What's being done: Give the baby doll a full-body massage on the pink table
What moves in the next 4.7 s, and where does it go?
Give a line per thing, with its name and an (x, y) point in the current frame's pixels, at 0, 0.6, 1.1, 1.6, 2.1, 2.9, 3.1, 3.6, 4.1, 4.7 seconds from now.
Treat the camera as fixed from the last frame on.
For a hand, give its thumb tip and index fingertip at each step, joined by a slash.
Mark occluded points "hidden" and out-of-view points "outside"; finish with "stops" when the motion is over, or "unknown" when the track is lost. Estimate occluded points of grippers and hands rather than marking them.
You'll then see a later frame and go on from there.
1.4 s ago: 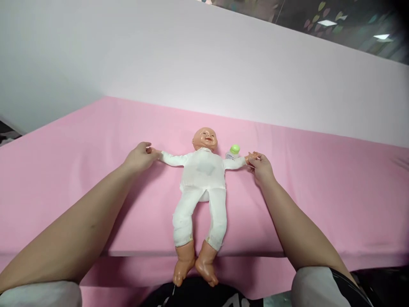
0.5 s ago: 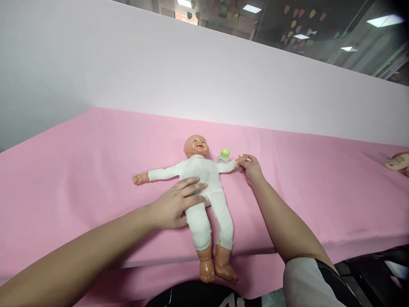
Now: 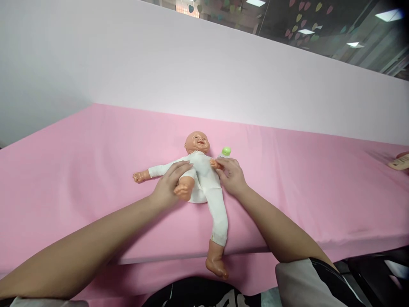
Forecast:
right hand: (218, 170)/(215, 161) (239, 160)/(243, 157) (229, 162)/(232, 156) (228, 161)/(229, 153) (236, 159)/(243, 154) (225, 164)/(227, 151) (237, 162)/(242, 158) (231, 161)/(232, 151) (222, 167)/(223, 153) (235, 160)/(243, 152)

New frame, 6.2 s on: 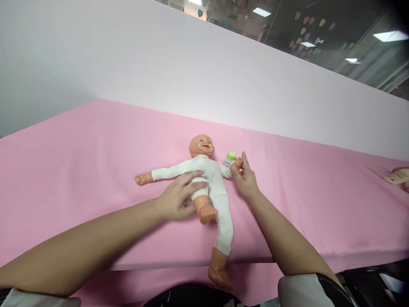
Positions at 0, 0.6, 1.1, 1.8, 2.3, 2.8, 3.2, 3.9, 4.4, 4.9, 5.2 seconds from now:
baby doll with white cloth body: (206, 177) (206, 177) (203, 178) (203, 179) (204, 182) (202, 181) (199, 181) (194, 174) (192, 176) (195, 175) (196, 176)
left hand: (202, 204)/(209, 185) (201, 209)/(210, 189) (203, 223)/(216, 204) (200, 226)/(215, 207) (194, 241)/(220, 235) (203, 207)/(210, 205) (192, 180)/(193, 171) (186, 171)/(175, 154) (177, 162)/(163, 145) (180, 163)/(169, 147) (185, 170)/(182, 157)
right hand: (231, 169)/(241, 154) (231, 168)/(233, 158) (239, 164)/(239, 160) (236, 166)/(246, 154) (235, 171)/(246, 155) (221, 184)/(213, 187) (211, 197)/(202, 181) (206, 246)/(190, 208) (182, 277)/(177, 244) (201, 225)/(192, 217) (220, 186)/(210, 182)

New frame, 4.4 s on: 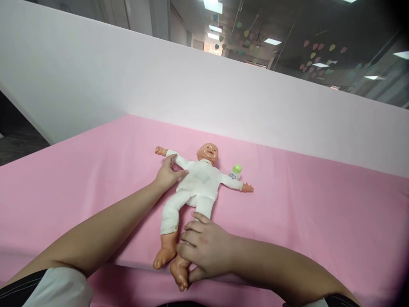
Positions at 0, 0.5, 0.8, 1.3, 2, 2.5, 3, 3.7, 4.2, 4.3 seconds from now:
left hand: (187, 171)/(176, 155) (189, 172)/(181, 156) (193, 178)/(192, 166) (192, 180)/(193, 169) (185, 173)/(181, 158) (192, 181)/(196, 171) (186, 173)/(184, 158) (193, 183)/(197, 166) (191, 179)/(190, 159) (190, 175)/(187, 161)
right hand: (180, 284)/(179, 250) (202, 229)/(195, 220) (223, 195)/(213, 189) (213, 222)/(201, 226) (230, 163)/(227, 167) (218, 177)/(221, 172) (207, 266)/(208, 242) (209, 203)/(210, 187) (210, 200)/(213, 181) (208, 219)/(209, 193)

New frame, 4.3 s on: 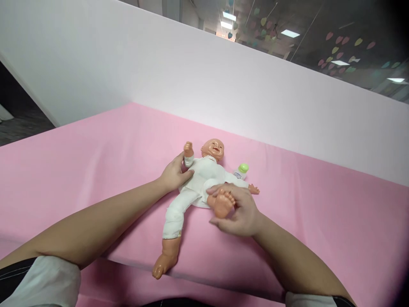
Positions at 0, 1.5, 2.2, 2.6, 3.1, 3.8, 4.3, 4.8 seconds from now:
right hand: (209, 223)/(212, 193) (210, 199)/(215, 179) (194, 274)/(194, 250) (212, 198)/(217, 181) (211, 200)/(213, 182) (185, 285)/(198, 253) (213, 194)/(215, 178) (212, 203)/(216, 185)

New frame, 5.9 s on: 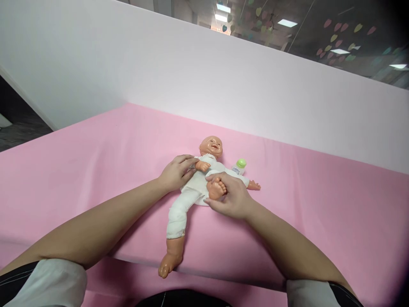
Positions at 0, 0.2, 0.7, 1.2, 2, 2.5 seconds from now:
left hand: (194, 169)/(199, 162) (194, 169)/(198, 162) (178, 152)/(175, 152) (178, 151)/(175, 149) (191, 161)/(192, 155) (169, 151)/(159, 143)
right hand: (205, 202)/(209, 185) (204, 194)/(208, 179) (196, 247)/(208, 215) (183, 280)/(194, 243) (202, 207)/(210, 187) (182, 291)/(189, 256)

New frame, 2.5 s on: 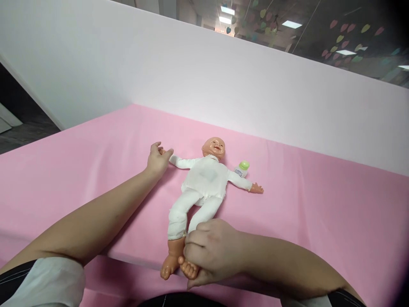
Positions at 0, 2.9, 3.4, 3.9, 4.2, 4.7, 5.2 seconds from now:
baby doll with white cloth body: (206, 181) (195, 180) (202, 183) (208, 177) (217, 175) (211, 171) (212, 169)
right hand: (183, 292)/(190, 257) (228, 187)/(227, 174) (217, 191)/(214, 177) (209, 198)/(212, 171) (218, 191)/(220, 168) (209, 195)/(217, 169) (217, 193)/(219, 166)

